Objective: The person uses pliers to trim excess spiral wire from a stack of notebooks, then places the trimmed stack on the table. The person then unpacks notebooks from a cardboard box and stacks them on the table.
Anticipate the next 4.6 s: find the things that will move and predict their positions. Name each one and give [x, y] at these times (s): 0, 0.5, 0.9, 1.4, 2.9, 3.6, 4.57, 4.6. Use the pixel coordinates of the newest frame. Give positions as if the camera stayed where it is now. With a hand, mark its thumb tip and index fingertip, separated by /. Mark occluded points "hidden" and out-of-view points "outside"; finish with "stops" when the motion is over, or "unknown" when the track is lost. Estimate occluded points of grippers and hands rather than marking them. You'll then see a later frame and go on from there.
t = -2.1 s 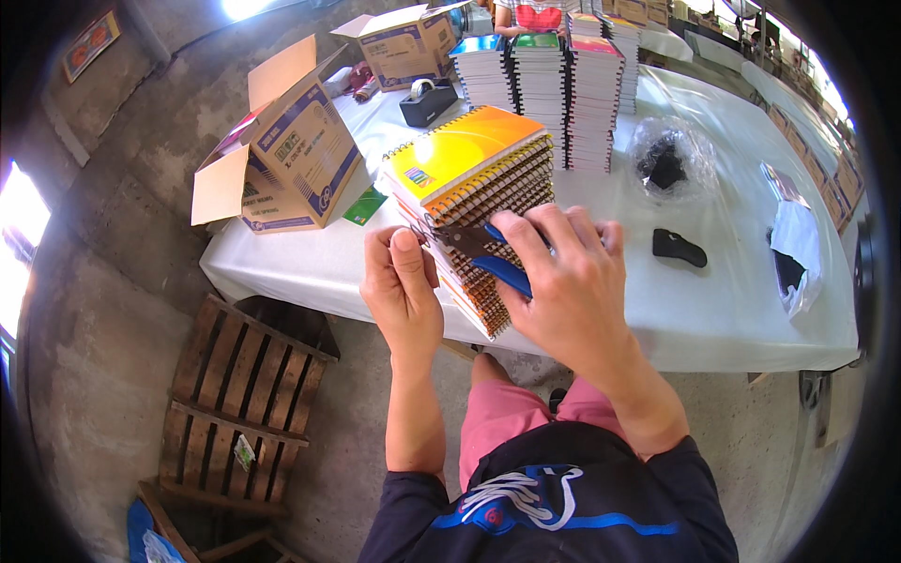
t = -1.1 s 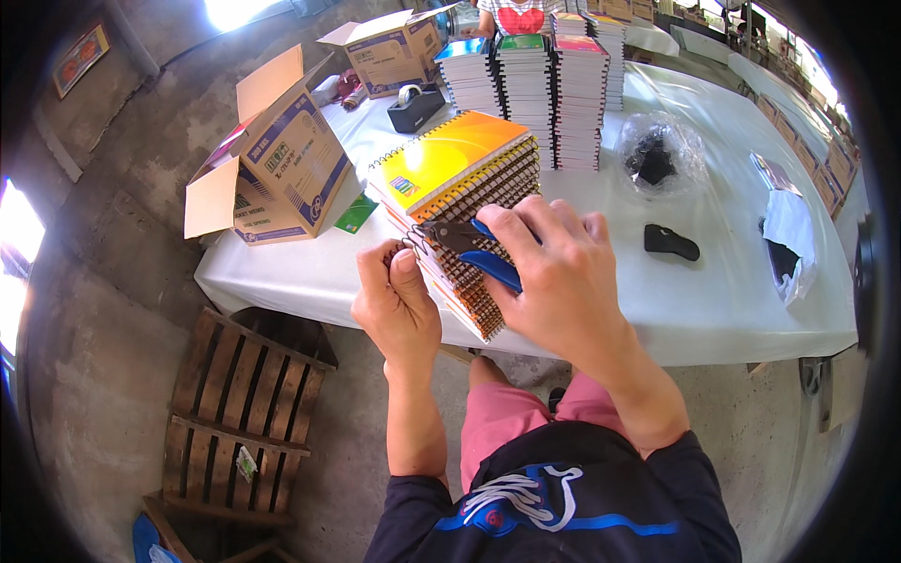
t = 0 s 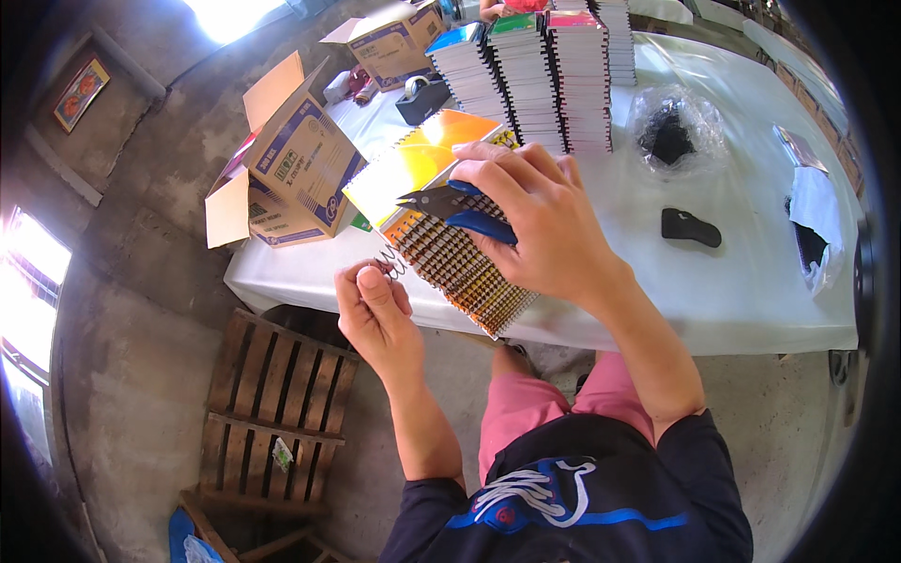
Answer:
blue-handled pliers: [459, 208] [615, 216] [759, 272] [751, 269] [465, 274] [465, 280] [473, 290] [476, 293]
stack of yellow spiral notebooks: [443, 218] [443, 218] [443, 218] [443, 218] [457, 204] stops
piece of black spiral wire: [390, 263] [580, 339] [669, 187] hidden hidden hidden hidden hidden
left hand: [359, 269]/[383, 274] [567, 328]/[585, 329] [663, 176]/[670, 170] [722, 237]/[731, 208] [391, 223]/[397, 189] [384, 223]/[395, 187] stops
right hand: [475, 229]/[463, 174] [607, 233]/[621, 184] [747, 266]/[760, 254] [745, 280]/[763, 254] [470, 306]/[443, 264] [471, 306]/[453, 264] [471, 320]/[467, 269] [474, 318]/[469, 269]

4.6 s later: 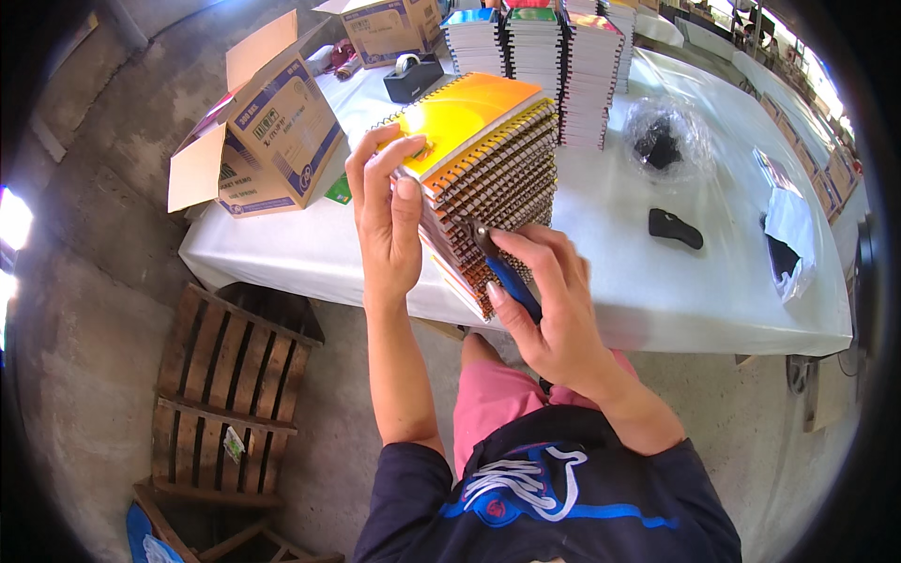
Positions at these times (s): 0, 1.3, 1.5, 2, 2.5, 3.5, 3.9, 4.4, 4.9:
blue-handled pliers: [503, 265] [492, 269] [493, 265] [497, 275] [494, 284] [500, 282] [490, 293] [492, 282] [490, 280]
left hand: [406, 178]/[418, 142] [399, 179]/[412, 138] [400, 177]/[413, 137] [392, 176]/[407, 140] [392, 177]/[409, 137] [388, 175]/[407, 133] [384, 176]/[402, 134] unknown
right hand: [496, 292]/[499, 238] [496, 300]/[490, 243] [500, 300]/[489, 248] [496, 303]/[493, 250] [491, 320]/[480, 263] [501, 311]/[499, 258] [487, 319]/[480, 273] [496, 309]/[489, 264] [494, 309]/[483, 264]

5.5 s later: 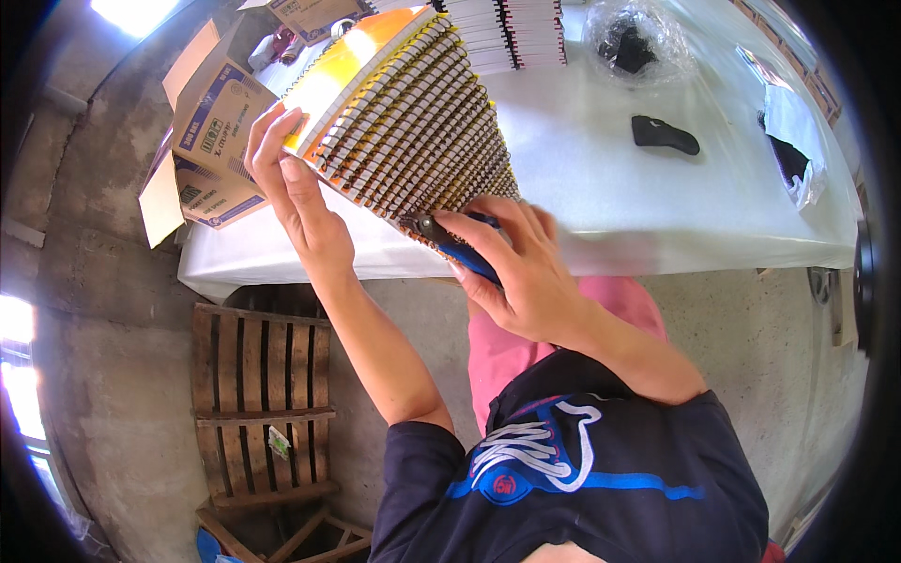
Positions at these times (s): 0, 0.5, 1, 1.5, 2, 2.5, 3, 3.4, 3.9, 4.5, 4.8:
right hand: [463, 268]/[447, 223] [465, 267]/[439, 227] [460, 276]/[447, 233] [464, 277]/[446, 235] [467, 280]/[452, 235] [464, 297]/[446, 250] [478, 278]/[458, 240] [480, 276]/[454, 242] [472, 280]/[449, 244] [469, 280]/[446, 246] [465, 285]/[447, 246]

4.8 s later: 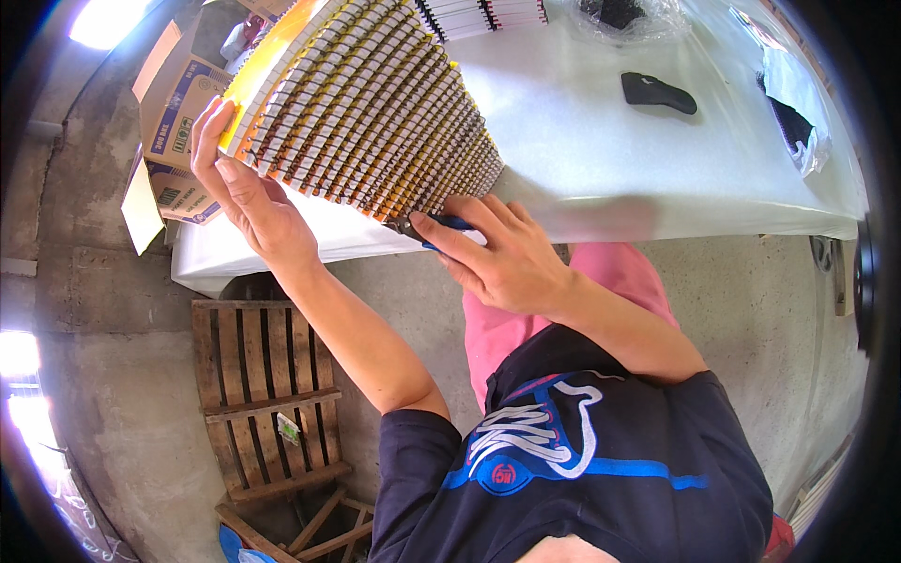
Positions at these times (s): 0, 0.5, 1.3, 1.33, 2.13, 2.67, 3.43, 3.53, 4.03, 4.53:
blue-handled pliers: [439, 228] [450, 223] [453, 214] [454, 213] [450, 210] [454, 240] [453, 228] [450, 231] [463, 226] [456, 225]
right hand: [446, 263]/[421, 224] [461, 256]/[437, 219] [467, 235]/[428, 220] [468, 235]/[428, 220] [466, 229]/[429, 226] [453, 259]/[429, 226] [463, 261]/[434, 230] [462, 262]/[438, 231] [468, 259]/[447, 226] [464, 257]/[438, 230]

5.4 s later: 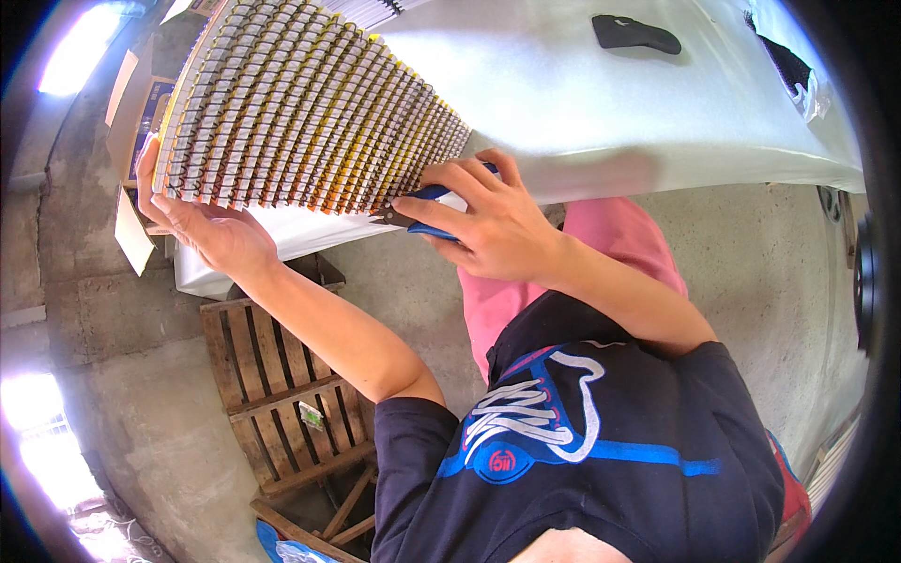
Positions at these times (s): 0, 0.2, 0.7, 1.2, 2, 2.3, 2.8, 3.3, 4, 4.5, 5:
blue-handled pliers: [424, 208] [421, 211] [430, 220] [423, 199] [437, 230] [435, 218] [439, 233] [444, 231] [451, 226] [447, 221] [461, 229]
right hand: [439, 236]/[405, 209] [437, 236]/[404, 209] [432, 241]/[408, 206] [447, 219]/[411, 204] [430, 255]/[409, 215] [443, 240]/[414, 211] [440, 252]/[421, 214] [442, 255]/[422, 222] [450, 250]/[432, 218] [459, 242]/[432, 214] [468, 252]/[448, 219]

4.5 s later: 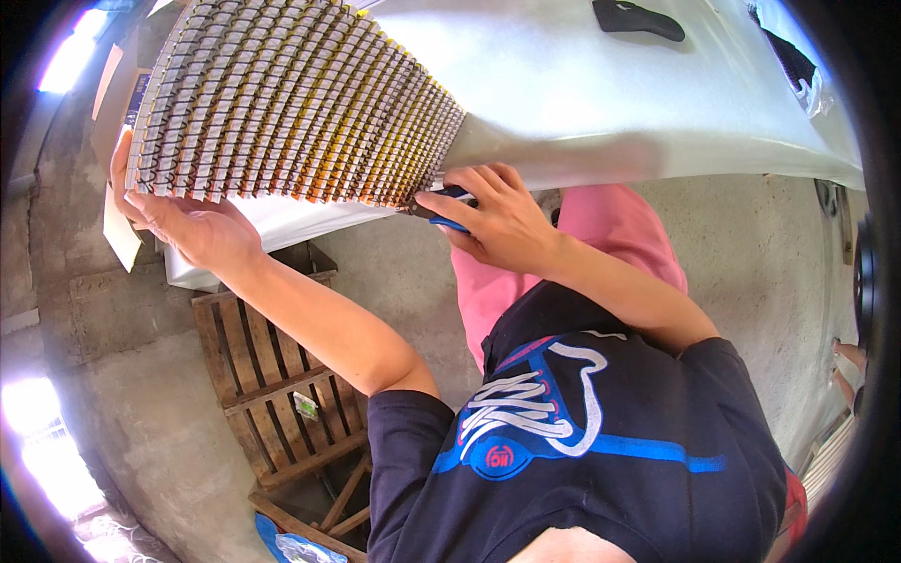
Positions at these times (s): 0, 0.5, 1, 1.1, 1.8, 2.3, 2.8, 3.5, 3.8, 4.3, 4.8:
blue-handled pliers: [441, 207] [455, 216] [448, 210] [453, 217] [484, 197] [598, 72] [612, 63] stops
stack of yellow spiral notebooks: [284, 104] [287, 104] [293, 105] [296, 102] [289, 105] [328, 82] [381, 70] [462, 114] [475, 58] outside outside
left hand: [121, 203]/[128, 141] [120, 201]/[127, 139] [121, 197]/[127, 140] [120, 195]/[127, 139] [125, 200]/[126, 134] [212, 193]/[260, 133] [398, 198]/[373, 138] [433, 201]/[420, 136] [457, 176]/[438, 104] [497, 86]/[456, 29] [501, 79]/[486, 53]
right hand: [453, 229]/[425, 200] [462, 239]/[441, 205] [453, 231]/[435, 204] [446, 237]/[432, 211] [483, 217]/[468, 177] [593, 99]/[593, 64] [505, 168]/[494, 112] [514, 175]/[514, 150] [523, 129]/[510, 116] [547, 11]/[521, 18] outside

